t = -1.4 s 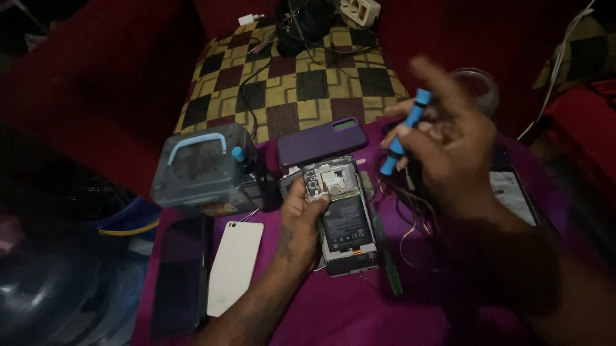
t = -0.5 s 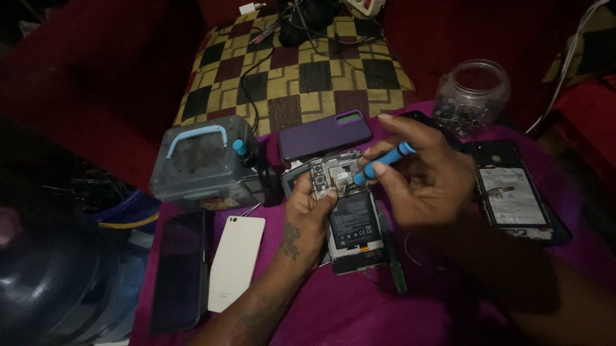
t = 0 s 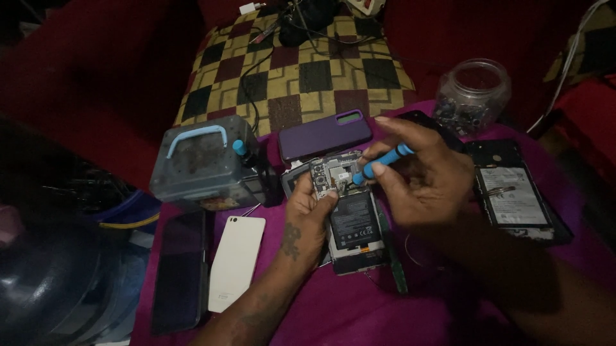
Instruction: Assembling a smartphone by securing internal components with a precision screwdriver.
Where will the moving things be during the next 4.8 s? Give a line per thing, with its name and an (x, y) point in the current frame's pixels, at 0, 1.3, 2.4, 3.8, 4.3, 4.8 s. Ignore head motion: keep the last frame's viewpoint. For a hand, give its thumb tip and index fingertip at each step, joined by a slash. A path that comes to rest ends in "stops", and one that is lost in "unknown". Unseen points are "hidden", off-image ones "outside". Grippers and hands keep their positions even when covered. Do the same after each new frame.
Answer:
blue precision screwdriver: (378, 166) (357, 194) (386, 167) (409, 165) (405, 144) (396, 145)
opened smartphone with black battery: (350, 213) (351, 216) (351, 215) (348, 218) (347, 225) (348, 227)
right hand: (375, 164)/(384, 123) (362, 199)/(345, 177) (375, 155)/(366, 98) (399, 152)/(376, 119) (409, 132)/(426, 86) (398, 135)/(412, 94)

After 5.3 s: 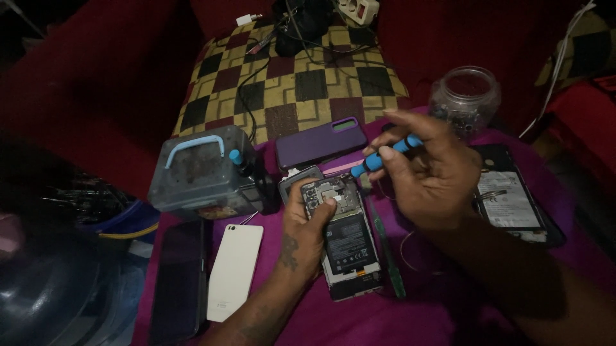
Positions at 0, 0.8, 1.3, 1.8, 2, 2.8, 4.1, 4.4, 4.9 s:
blue precision screwdriver: (381, 159) (363, 176) (355, 175) (359, 167) (358, 166) (368, 171) (366, 176) (366, 176) (361, 178)
right hand: (381, 147)/(393, 115) (361, 174)/(364, 144) (347, 169)/(351, 148) (352, 165)/(354, 125) (361, 168)/(355, 122) (363, 178)/(368, 124) (363, 180)/(363, 132) (366, 176)/(367, 130) (354, 180)/(355, 144)

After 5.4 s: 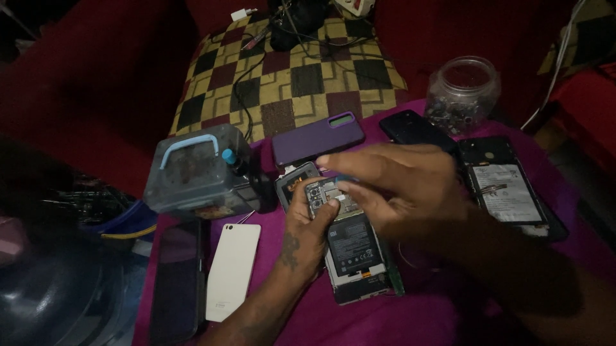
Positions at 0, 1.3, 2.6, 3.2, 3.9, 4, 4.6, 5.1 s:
blue precision screwdriver: (343, 180) hidden (345, 182) (347, 179) (367, 163) (373, 151) (374, 145) (382, 135)
left hand: (335, 206)/(329, 182) (334, 205)/(332, 184) (335, 207)/(330, 182) (334, 208)/(328, 182) (335, 208)/(327, 180) (336, 208)/(327, 180) (334, 207)/(325, 178) (331, 207)/(318, 172)
right hand: (339, 186)/(331, 164) (351, 190)/(323, 171) (349, 187)/(340, 164) (347, 184)/(347, 160) (363, 161)/(372, 117) (371, 150)/(381, 99) (373, 143)/(384, 86) (383, 134)/(394, 69)

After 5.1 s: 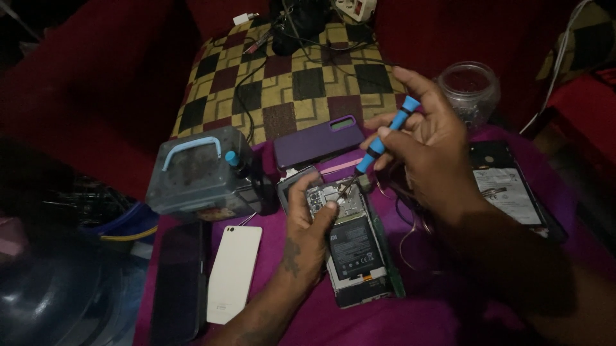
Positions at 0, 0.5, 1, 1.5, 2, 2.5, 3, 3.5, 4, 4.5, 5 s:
blue precision screwdriver: (385, 138) (384, 140) (381, 142) (391, 167) (391, 188) (382, 188) (378, 188) (374, 190) (357, 201) hidden hidden
left hand: (333, 210)/(320, 174) (331, 205)/(340, 203) (333, 206)/(336, 204) (331, 207)/(313, 167) (329, 204)/(323, 178) stops
right hand: (385, 137)/(397, 73) (383, 140)/(403, 70) (377, 142)/(396, 75) (382, 168)/(418, 112) (383, 198)/(421, 156) (376, 194)/(404, 160) (370, 194)/(394, 163) (372, 192)/(389, 172) (343, 211)/(334, 208) (333, 198)/(331, 195) (345, 197)/(332, 195)

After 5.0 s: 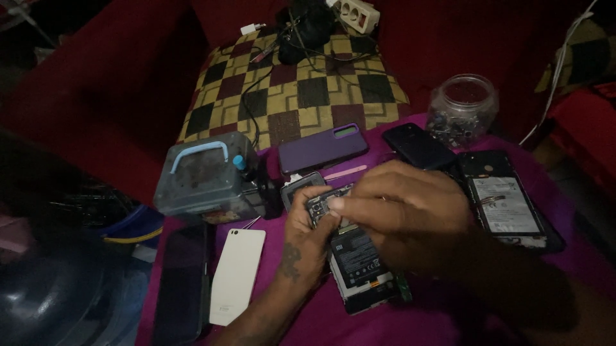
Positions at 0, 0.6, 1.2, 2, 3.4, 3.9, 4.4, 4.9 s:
blue precision screwdriver: hidden hidden (350, 203) (346, 199) (370, 194) (349, 199) (355, 200) (370, 202)
left hand: (337, 218)/(329, 191) (338, 216)/(332, 192) (336, 215)/(330, 191) (338, 216)/(331, 193) (335, 212)/(330, 186) (334, 206)/(325, 182) (338, 208)/(329, 184) (340, 206)/(331, 180)
right hand: (352, 207)/(340, 205) (354, 212)/(335, 203) (341, 208)/(336, 212) (343, 218)/(347, 185) (366, 190)/(389, 165) (355, 198)/(349, 183) (362, 200)/(356, 171) (368, 197)/(373, 167)

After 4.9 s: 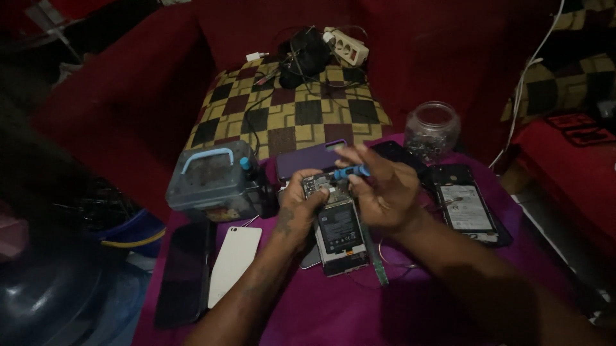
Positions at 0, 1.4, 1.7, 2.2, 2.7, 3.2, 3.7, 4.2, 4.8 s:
blue precision screwdriver: (349, 172) (345, 172) (338, 182) (342, 181) (346, 180) (339, 178) (355, 175) (351, 176) (348, 176)
right hand: (348, 171)/(352, 144) (343, 171)/(340, 146) (341, 179)/(333, 163) (345, 181)/(331, 184) (348, 179)/(340, 161) (348, 176)/(339, 165) (357, 172)/(356, 150) (358, 171)/(352, 151) (354, 171)/(348, 152)

